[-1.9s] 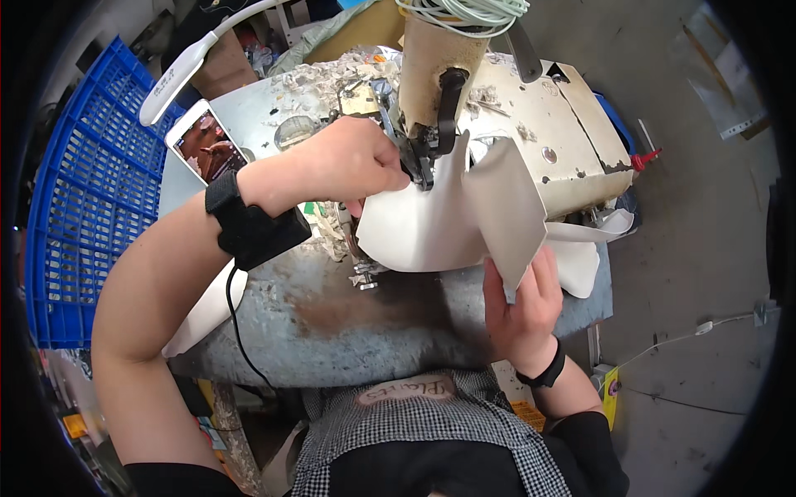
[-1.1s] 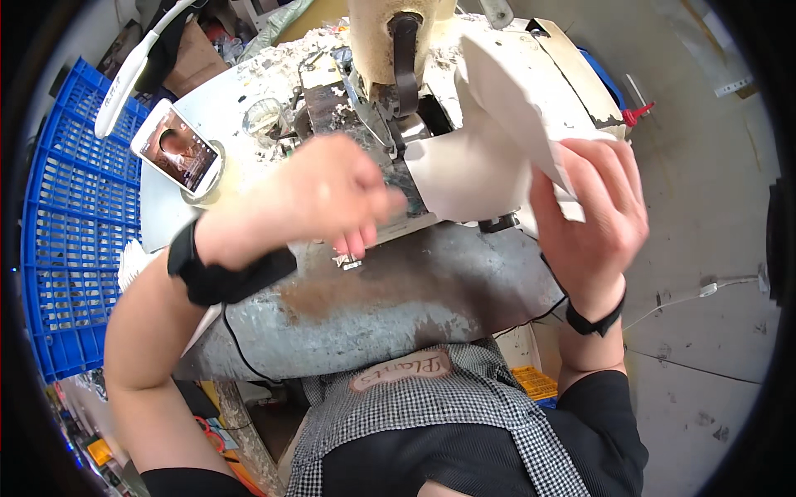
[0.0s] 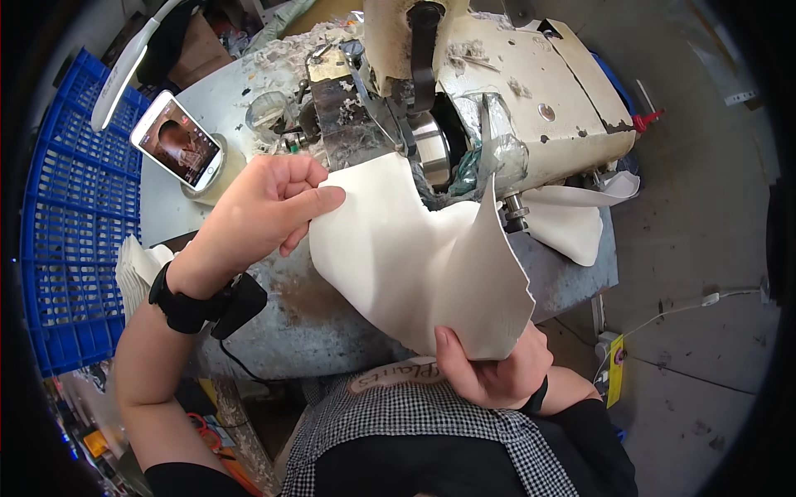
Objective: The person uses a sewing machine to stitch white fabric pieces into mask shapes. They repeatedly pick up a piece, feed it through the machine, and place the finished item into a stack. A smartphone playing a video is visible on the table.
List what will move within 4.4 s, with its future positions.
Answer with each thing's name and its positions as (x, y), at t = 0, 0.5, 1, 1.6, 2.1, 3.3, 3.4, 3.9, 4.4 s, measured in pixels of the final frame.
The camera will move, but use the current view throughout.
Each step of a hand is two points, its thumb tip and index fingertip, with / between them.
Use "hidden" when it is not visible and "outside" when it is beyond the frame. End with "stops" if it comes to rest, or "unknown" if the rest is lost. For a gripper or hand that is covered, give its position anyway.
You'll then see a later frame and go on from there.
white fabric piece: (420, 267) (416, 262) (482, 232) (719, 281) (691, 282) (593, 209) stops
white fabric piece: (152, 263) (152, 263) (152, 263) (152, 263) (152, 263) (152, 263) (152, 263) (152, 263) (194, 316)
left hand: (339, 197)/(325, 208) (345, 190)/(329, 201) (389, 192)/(367, 206) (543, 310)/(555, 277) (549, 239)/(573, 200) (542, 257)/(564, 220) (499, 277)/(514, 240) (183, 329)/(160, 309) (199, 360)/(177, 363)
right hand: (436, 333)/(462, 308) (433, 327)/(456, 307) (505, 285)/(529, 276) (658, 319)/(661, 295) (645, 305)/(648, 285) (576, 290)/(577, 298) (559, 305)/(561, 301) (283, 320)/(279, 291) (276, 353)/(275, 308)

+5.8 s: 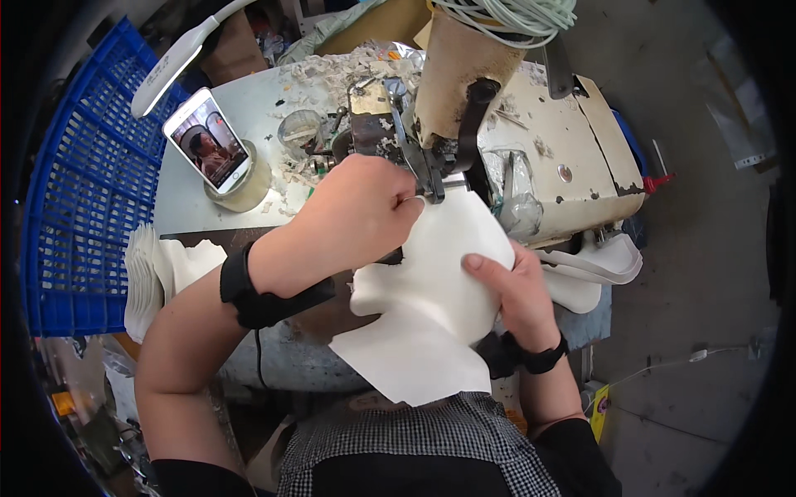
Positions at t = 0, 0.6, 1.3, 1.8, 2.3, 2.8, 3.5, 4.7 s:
white fabric piece: (429, 296) (432, 320) (343, 246) (357, 243) (419, 256) (449, 246) (496, 222) (427, 290)
left hand: (415, 204)/(387, 218) (411, 294)/(412, 264) (356, 197)/(357, 170) (370, 187)/(372, 163) (402, 195)/(399, 169) (401, 189)/(393, 179) (419, 199)/(399, 195) (446, 236)/(425, 257)
right hand: (467, 259)/(461, 242) (516, 305)/(565, 232) (363, 352)/(370, 252) (374, 342)/(384, 246) (439, 300)/(442, 241) (479, 265)/(466, 234) (542, 194)/(513, 187) (484, 329)/(477, 297)

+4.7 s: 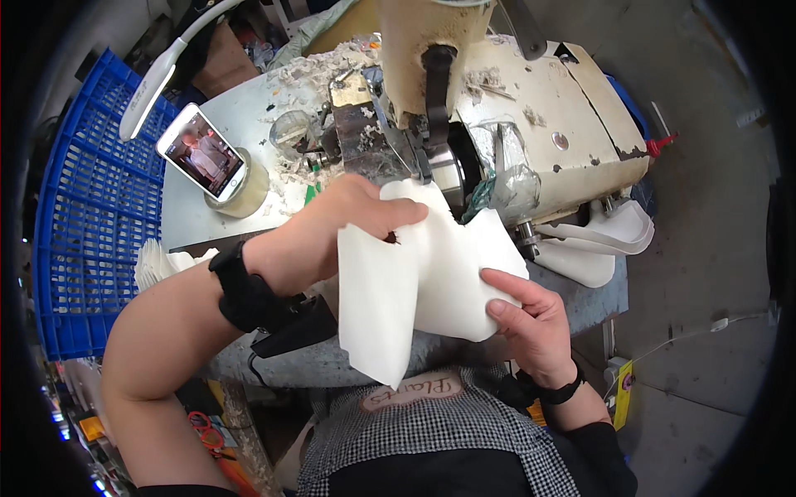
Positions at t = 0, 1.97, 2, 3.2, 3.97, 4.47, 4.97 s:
white fabric piece: (425, 273) (396, 245) (396, 245) (494, 182) (444, 295) (484, 266) (616, 280)
left hand: (435, 216)/(420, 239) (388, 163)/(384, 144) (389, 162)/(385, 143) (399, 186)/(386, 196) (356, 237)/(339, 249) (399, 214)/(378, 230) (544, 374)/(581, 268)
right hand: (490, 310)/(480, 276) (399, 403)/(402, 274) (403, 402)/(408, 275) (550, 174)/(548, 159) (448, 366)/(473, 363) (485, 329)/(516, 320) (640, 316)/(654, 294)

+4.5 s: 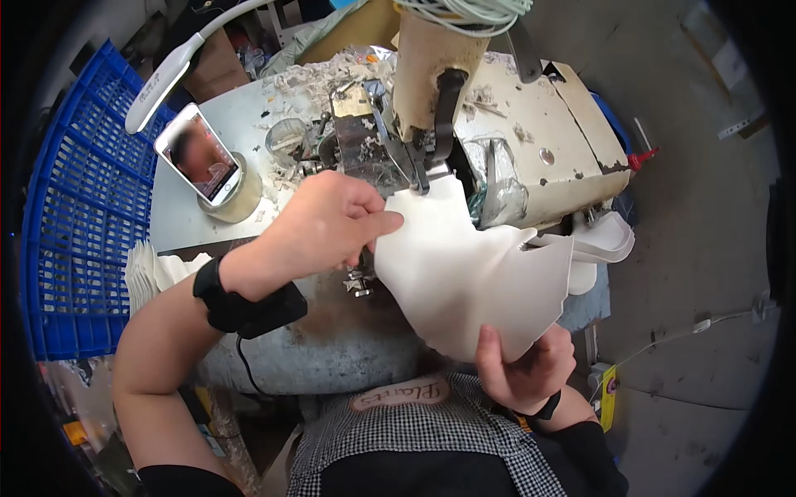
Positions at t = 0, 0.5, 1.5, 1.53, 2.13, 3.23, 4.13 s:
white fabric piece: (475, 273) (614, 286) (648, 289) (646, 288) (584, 250) stops
white fabric piece: (177, 270) (177, 270) (177, 270) (177, 270) (177, 270) (177, 270) (192, 299)
left hand: (398, 222)/(377, 237) (539, 367)/(569, 270) (602, 410)/(651, 344) (602, 409)/(650, 342) (498, 346)/(507, 294) (196, 332)/(183, 314) (180, 333)/(176, 328)
right hand: (480, 331)/(509, 320) (623, 316)/(636, 296) (615, 318)/(606, 298) (615, 317)/(606, 297) (604, 290)/(604, 280) (528, 291)/(536, 266) (389, 385)/(368, 335)

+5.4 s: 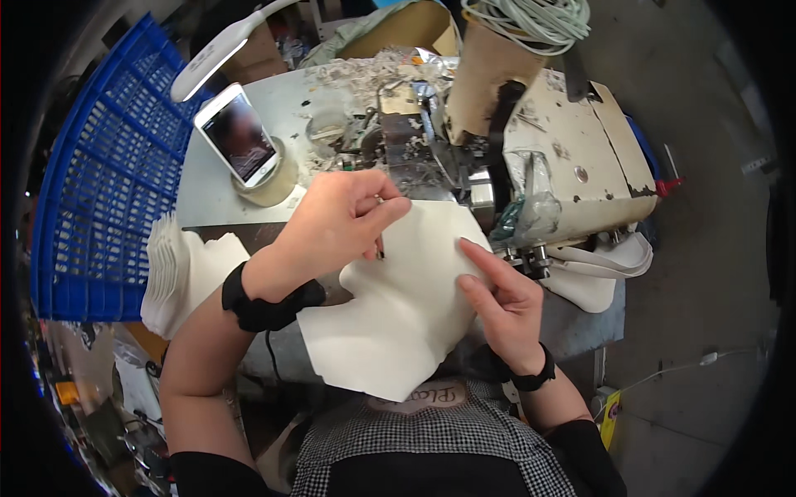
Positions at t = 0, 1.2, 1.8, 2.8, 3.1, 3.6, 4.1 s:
white fabric piece: (398, 298) (489, 282) (405, 284) (378, 232) (390, 230) (420, 239) (469, 240)
left hand: (403, 206)/(394, 219) (447, 196)/(430, 199) (397, 246)/(400, 223) (392, 176)/(391, 167) (406, 172)/(402, 162) (425, 172)/(426, 162) (431, 184)/(423, 178)
right hand: (462, 284)/(464, 245) (536, 233)/(526, 212) (469, 328)/(457, 286) (399, 332)/(408, 245) (408, 323)/(420, 242) (442, 306)/(453, 239) (496, 266)/(495, 230)

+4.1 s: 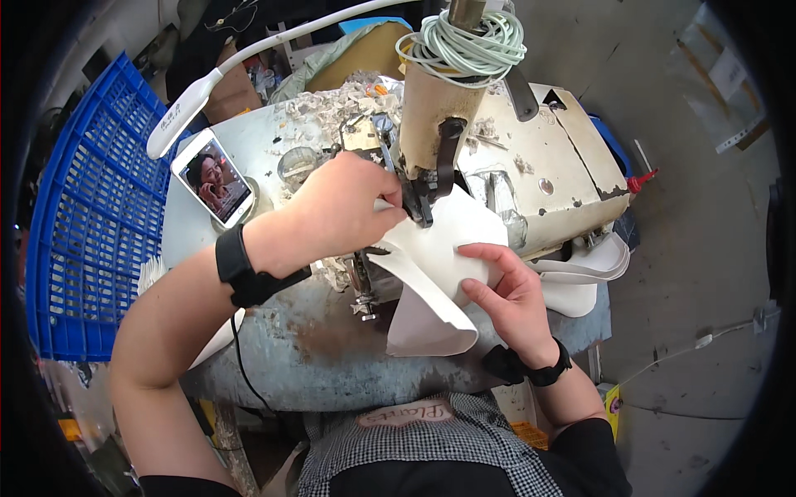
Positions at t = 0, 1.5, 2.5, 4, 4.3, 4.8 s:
white fabric piece: (438, 263) (510, 257) (422, 301) (427, 292) (394, 299) (372, 280)
left hand: (394, 216)/(387, 209) (460, 266)/(441, 296) (405, 247)/(389, 270) (388, 267)/(387, 248) (368, 249)/(368, 238) (357, 215)/(356, 207)
right hand: (466, 286)/(462, 252) (565, 214)/(556, 206) (473, 332)/(472, 302) (469, 371)/(464, 345) (419, 448)/(387, 361) (370, 433)/(346, 319)

